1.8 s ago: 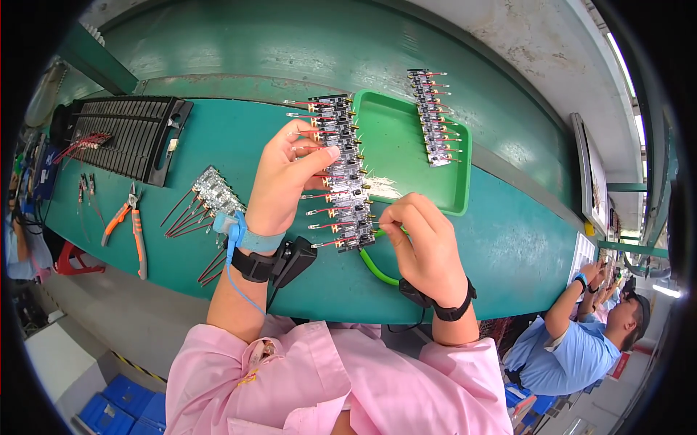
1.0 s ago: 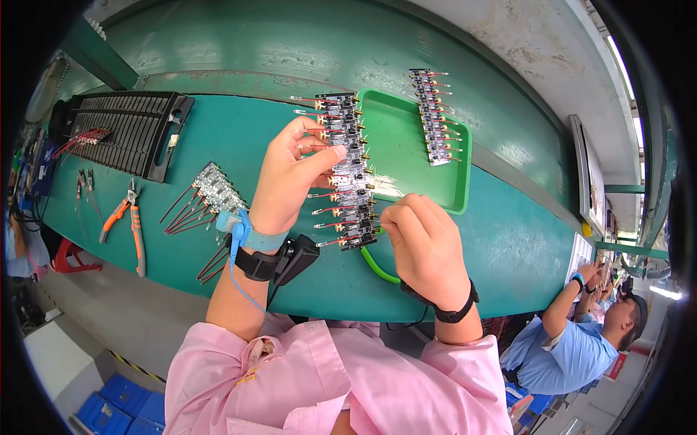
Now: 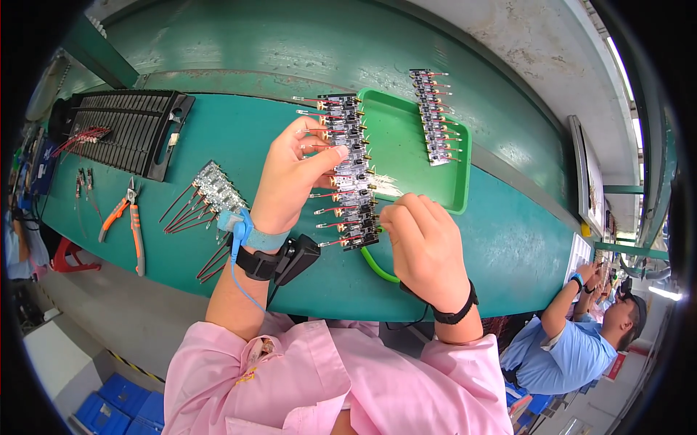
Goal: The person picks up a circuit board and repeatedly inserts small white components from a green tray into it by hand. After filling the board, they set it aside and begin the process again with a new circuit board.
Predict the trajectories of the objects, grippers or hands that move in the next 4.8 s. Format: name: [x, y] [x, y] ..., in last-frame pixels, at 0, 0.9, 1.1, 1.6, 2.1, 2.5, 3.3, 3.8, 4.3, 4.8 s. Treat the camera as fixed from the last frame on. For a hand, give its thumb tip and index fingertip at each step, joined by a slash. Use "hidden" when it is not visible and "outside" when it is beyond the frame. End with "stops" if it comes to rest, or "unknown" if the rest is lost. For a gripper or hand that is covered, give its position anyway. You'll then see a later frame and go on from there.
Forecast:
right hand: [396, 226]/[394, 219] [391, 213]/[391, 205] [395, 184]/[395, 174] [396, 185]/[394, 181] [392, 216]/[394, 211] [398, 230]/[400, 224] [398, 231]/[397, 225] [395, 234]/[394, 230] [398, 233]/[397, 229] [391, 226]/[393, 222]

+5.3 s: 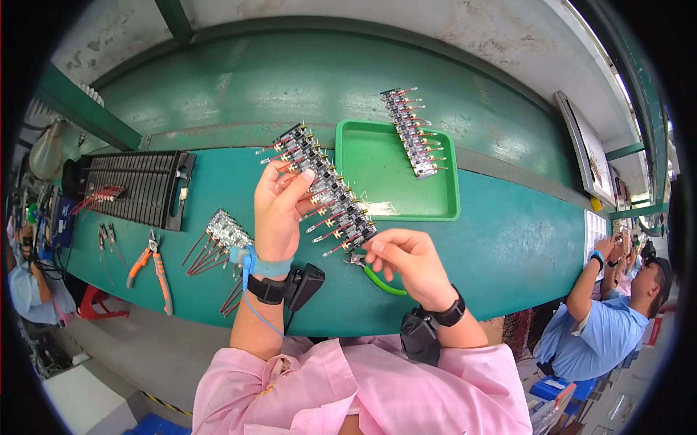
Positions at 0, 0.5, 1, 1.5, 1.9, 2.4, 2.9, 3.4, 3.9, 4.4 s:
circuit board strip with red wires: [326, 186] [413, 133] [468, 109] [477, 97] [488, 122] stops
circuit board strip with red wires: [409, 133] [409, 133] [409, 133] [409, 133] [413, 145] [352, 134] [318, 202] [333, 217] [338, 222] [341, 226]
left hand: [310, 172]/[301, 162] [302, 167]/[315, 158] [297, 165]/[313, 159] [299, 163]/[313, 159] [305, 173]/[317, 167] [313, 167]/[322, 160] [311, 176]/[312, 165] [334, 195]/[328, 176] [340, 205]/[335, 193] [344, 213]/[345, 199]
right hand: [376, 243]/[374, 250] [439, 195]/[433, 199] [475, 129]/[474, 129] [459, 108]/[455, 101] [404, 105]/[394, 101] [417, 154]/[421, 137] [373, 206]/[369, 199] [374, 196]/[370, 196] [376, 198]/[374, 197] [382, 187]/[383, 186]

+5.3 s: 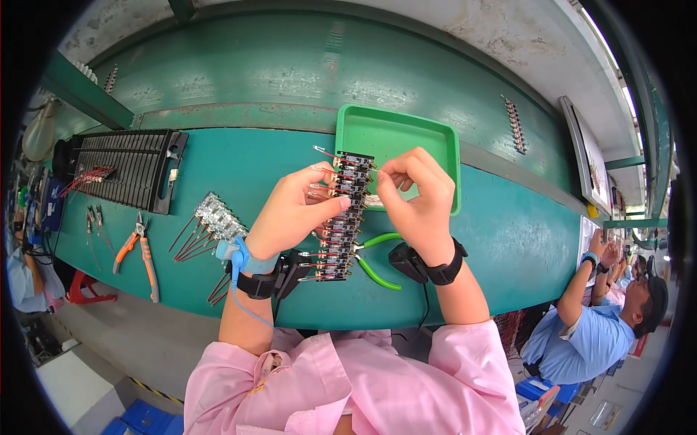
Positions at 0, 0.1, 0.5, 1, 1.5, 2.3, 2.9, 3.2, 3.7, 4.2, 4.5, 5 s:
left hand: [346, 202]/[347, 185] [347, 202]/[348, 185] [346, 205]/[349, 188] [335, 183]/[333, 173] [331, 178]/[330, 168] [333, 185]/[332, 170] [339, 186]/[333, 179] [343, 191]/[337, 182] [343, 192]/[336, 186] [345, 195]/[339, 182] stops
right hand: [385, 173]/[389, 175] [387, 172]/[389, 174] [386, 170]/[389, 167] [383, 179]/[385, 170] [372, 195]/[371, 189] [376, 183]/[374, 179] [381, 177]/[380, 166] [380, 175]/[388, 157] [378, 174]/[385, 151] [381, 176]/[384, 153] [380, 176]/[378, 147] [382, 168]/[393, 135]

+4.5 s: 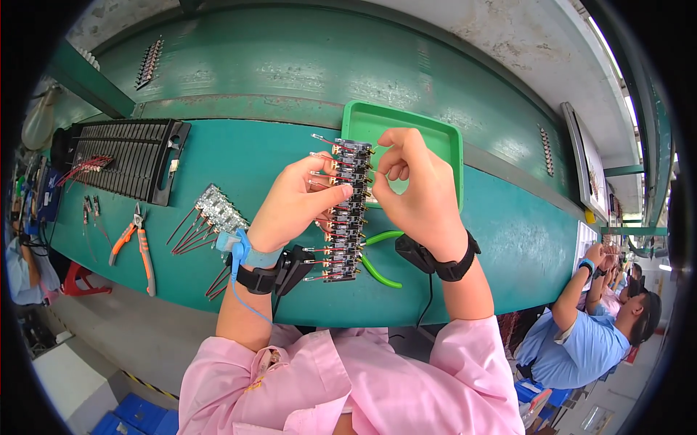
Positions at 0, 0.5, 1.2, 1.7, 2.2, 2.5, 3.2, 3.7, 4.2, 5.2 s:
circuit board strip with red wires: [347, 209] [348, 212] [333, 197] [333, 197] [341, 202] stops
left hand: [352, 189]/[345, 178] [351, 186]/[345, 177] [330, 169]/[329, 156] [329, 169]/[326, 157] [340, 176]/[336, 166] [341, 177]/[337, 169] [343, 177]/[336, 168] [342, 179]/[340, 166] [342, 176]/[338, 168] [345, 182]/[342, 167]
right hand: [385, 173]/[385, 145] [388, 165]/[401, 133] [371, 184]/[370, 171] [369, 189]/[366, 184] [378, 171]/[378, 171] [374, 175]/[374, 171] [374, 176]/[372, 172] [373, 176]/[373, 171] [377, 179]/[376, 174] [379, 179]/[378, 175]

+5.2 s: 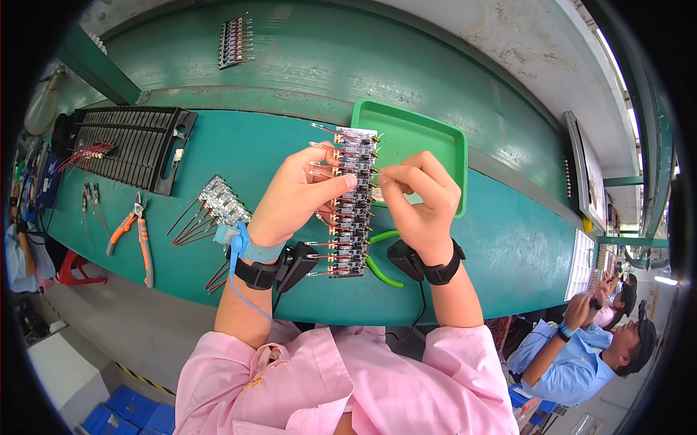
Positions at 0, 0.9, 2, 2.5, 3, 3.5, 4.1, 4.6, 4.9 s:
left hand: [353, 179]/[351, 165] [345, 165]/[342, 152] [350, 173]/[345, 164] [351, 173]/[346, 163] [350, 173]/[346, 163] [351, 173]/[347, 163] [353, 177]/[351, 166] [351, 170]/[348, 161] [351, 170]/[348, 161]
right hand: [387, 178]/[387, 174] [380, 176]/[381, 168] [392, 179]/[389, 172] [390, 191]/[389, 186] [388, 189]/[389, 186] [387, 191]/[389, 188] [391, 183]/[389, 178] [395, 197]/[388, 192] [388, 202]/[386, 186]

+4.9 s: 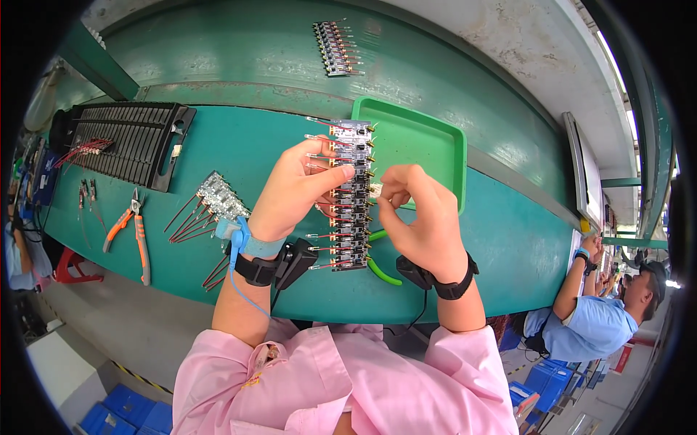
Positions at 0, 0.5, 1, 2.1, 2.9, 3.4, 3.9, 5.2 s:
circuit board strip with red wires: [351, 195] [351, 194] [351, 195] [348, 191] [349, 184] [344, 180] [341, 176] [347, 182]
circuit board strip with red wires: [333, 49] [333, 49] [333, 49] [333, 49] [399, 62] [432, 120] [427, 134] [427, 134]
left hand: [351, 167]/[348, 158] [352, 167]/[347, 156] [351, 169]/[349, 157] [345, 162]/[341, 153] [343, 157]/[340, 147] [338, 152]/[335, 143] [335, 150]/[332, 138] [342, 154]/[338, 143]
right hand: [388, 199]/[387, 183] [385, 200]/[389, 178] [385, 201]/[387, 180] [412, 133]/[418, 122] [405, 86]/[428, 88] [445, 158]/[464, 156] [381, 193]/[386, 181] [383, 198]/[384, 194]

